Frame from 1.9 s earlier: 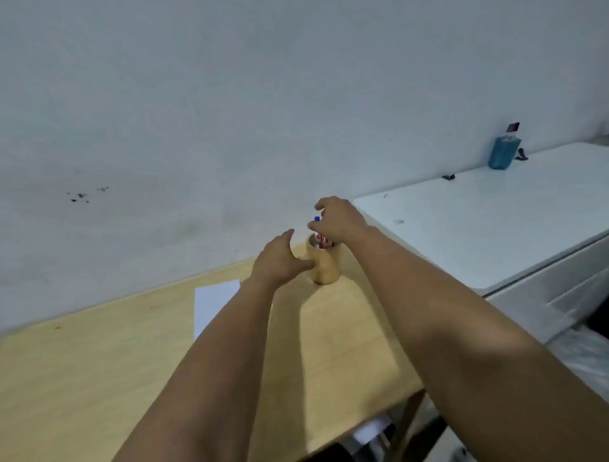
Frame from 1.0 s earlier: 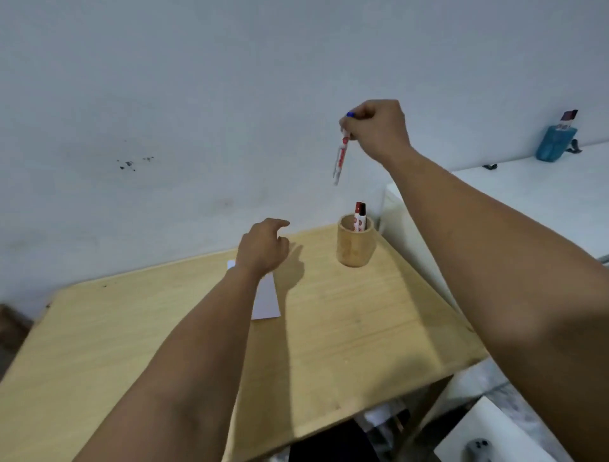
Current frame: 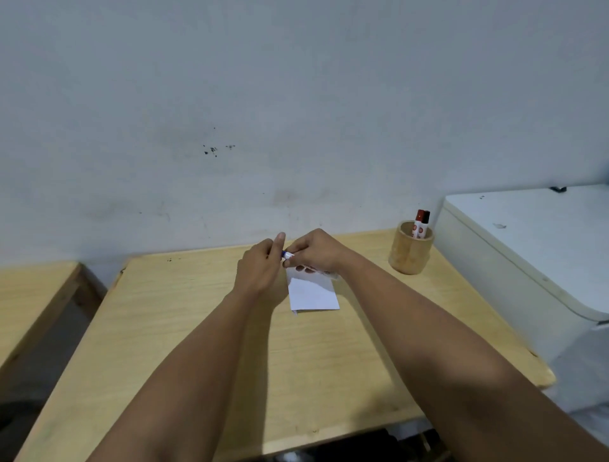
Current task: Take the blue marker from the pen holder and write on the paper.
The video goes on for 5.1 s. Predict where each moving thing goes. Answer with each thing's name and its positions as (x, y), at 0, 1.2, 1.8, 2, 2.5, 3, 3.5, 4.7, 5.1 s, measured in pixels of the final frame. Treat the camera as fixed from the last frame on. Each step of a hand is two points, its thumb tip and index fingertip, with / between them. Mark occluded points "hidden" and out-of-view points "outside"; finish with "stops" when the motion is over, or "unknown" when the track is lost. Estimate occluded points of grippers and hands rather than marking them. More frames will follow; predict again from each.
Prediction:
blue marker: (293, 257) (299, 277) (315, 230) (314, 210) (303, 255) (304, 256) (302, 258) (309, 237) (303, 236)
blue marker cap: (283, 254) hidden hidden hidden (226, 264) (226, 264) (226, 264) hidden hidden
left hand: (279, 236)/(280, 261) (274, 270)/(274, 260) (298, 304)/(282, 271) (299, 304)/(282, 268) (292, 302)/(269, 256) (292, 306)/(270, 266) (292, 307)/(267, 266) (266, 274)/(252, 257) (243, 257)/(243, 255)
right hand: (288, 268)/(288, 265) (293, 278)/(288, 291) (315, 220)/(310, 215) (311, 217)/(305, 209) (286, 247)/(284, 260) (284, 248)/(286, 263) (287, 254)/(290, 266) (297, 223)/(295, 238) (309, 242)/(311, 240)

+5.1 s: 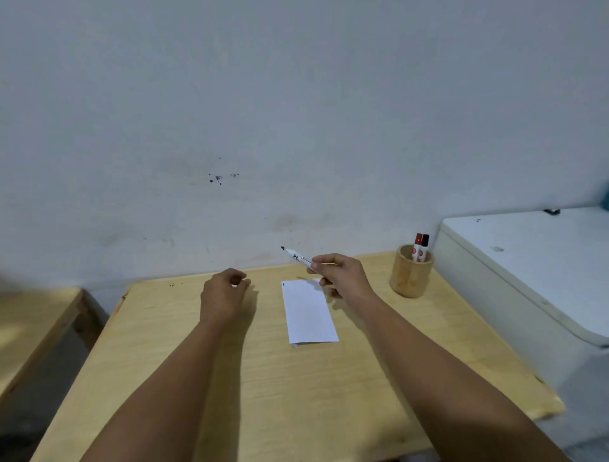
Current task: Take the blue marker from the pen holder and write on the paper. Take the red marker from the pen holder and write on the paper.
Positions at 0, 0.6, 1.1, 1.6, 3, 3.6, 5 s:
blue marker: (304, 261) (316, 262) (378, 253) (419, 239) (419, 250) stops
red marker: (416, 251) (416, 251) hidden hidden (426, 208) (319, 259) (325, 241)
blue marker cap: hidden (291, 261) (373, 227) (427, 215) (423, 238) stops
red marker cap: (419, 239) (419, 239) hidden hidden (430, 178) hidden (236, 299)
left hand: (245, 282)/(245, 280) (287, 257)/(284, 247) (379, 234)/(366, 217) (424, 272)/(391, 240) (406, 253)/(394, 230) (292, 219)/(283, 257) (296, 330)/(292, 307)
right hand: (311, 266)/(313, 265) (331, 267)/(331, 263) (379, 266)/(375, 249) (423, 238)/(426, 235) (427, 181)/(425, 190) (299, 252)/(300, 254) (309, 238)/(308, 255)

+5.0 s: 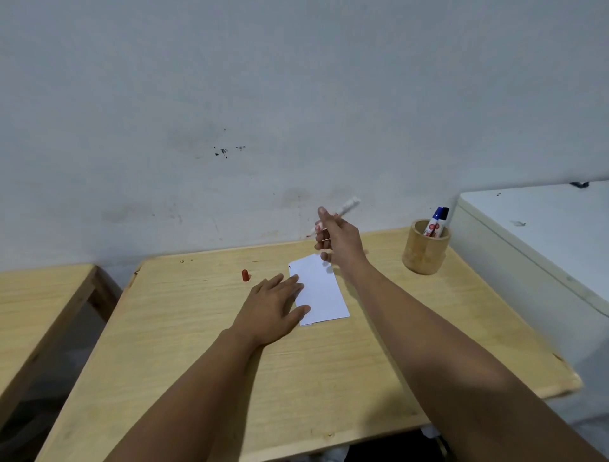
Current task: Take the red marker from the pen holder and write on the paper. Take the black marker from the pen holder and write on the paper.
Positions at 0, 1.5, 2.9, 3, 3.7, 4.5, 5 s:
red marker: (335, 216) (313, 256) (317, 241) (326, 239) (405, 226) (434, 217) (420, 225)
red marker cap: (245, 275) (245, 275) (292, 233) (300, 232) (399, 209) (436, 196) (421, 212)
left hand: (306, 306)/(301, 284) (303, 307)/(283, 279) (287, 229)/(291, 232) (298, 226)/(302, 231) (399, 196)/(404, 202) (438, 250)/(413, 221) (435, 249)/(421, 223)
right hand: (318, 213)/(317, 231) (297, 256)/(298, 268) (330, 246)/(330, 243) (339, 245)/(339, 241) (406, 235)/(403, 222) (430, 198)/(438, 199) (434, 223)/(444, 228)

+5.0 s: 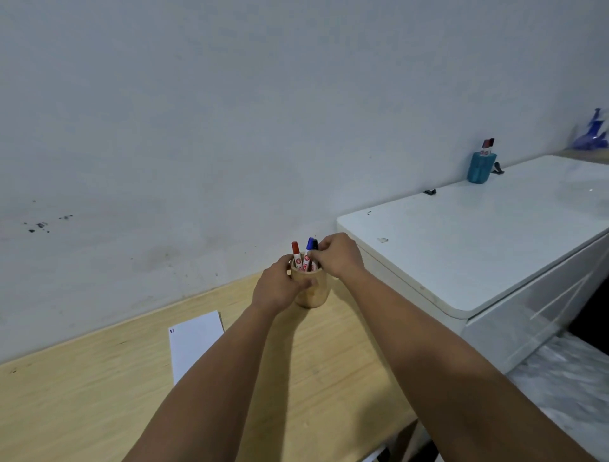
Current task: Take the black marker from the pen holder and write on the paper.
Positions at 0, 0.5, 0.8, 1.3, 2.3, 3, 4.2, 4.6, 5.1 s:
black marker: (314, 258) (300, 245) (217, 303) (204, 289) (201, 299) (198, 308) (199, 323) (222, 293) (206, 286)
black marker cap: (315, 244) (274, 217) (175, 294) (144, 323) (91, 371) stops
white sheet of paper: (196, 343) (196, 343) (196, 343) (196, 343) (204, 359) (201, 359) (197, 367) (202, 355) (203, 352)
left hand: (314, 282)/(299, 257) (258, 242)/(256, 238) (170, 265)/(170, 315) (92, 341)/(85, 360) (190, 373)/(185, 344) (191, 387)/(176, 344) (185, 393)/(158, 349) (183, 394)/(156, 347) (92, 371)/(102, 367)
right hand: (311, 255)/(318, 259) (282, 225)/(279, 233) (184, 302)/(188, 309) (199, 295)/(194, 298) (182, 298)/(183, 296) (178, 300)/(172, 295) (177, 326)/(182, 339) (193, 288)/(202, 299) (217, 292)/(216, 289)

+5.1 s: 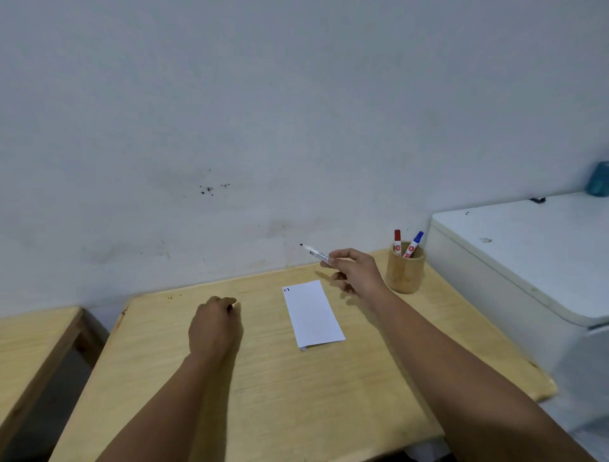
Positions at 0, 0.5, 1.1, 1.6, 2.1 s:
black marker: (320, 255) (304, 268) (341, 259) (423, 217) (409, 245)
black marker cap: (229, 307) (278, 261) (319, 249) (427, 194) (406, 234)
left hand: (232, 305)/(235, 305) (274, 257)/(278, 261) (317, 246)/(321, 249) (387, 265)/(375, 232) (408, 272)/(388, 243)
right hand: (330, 262)/(330, 259) (317, 276)/(316, 269) (347, 265)/(348, 263) (422, 224)/(419, 216) (409, 238)/(410, 230)

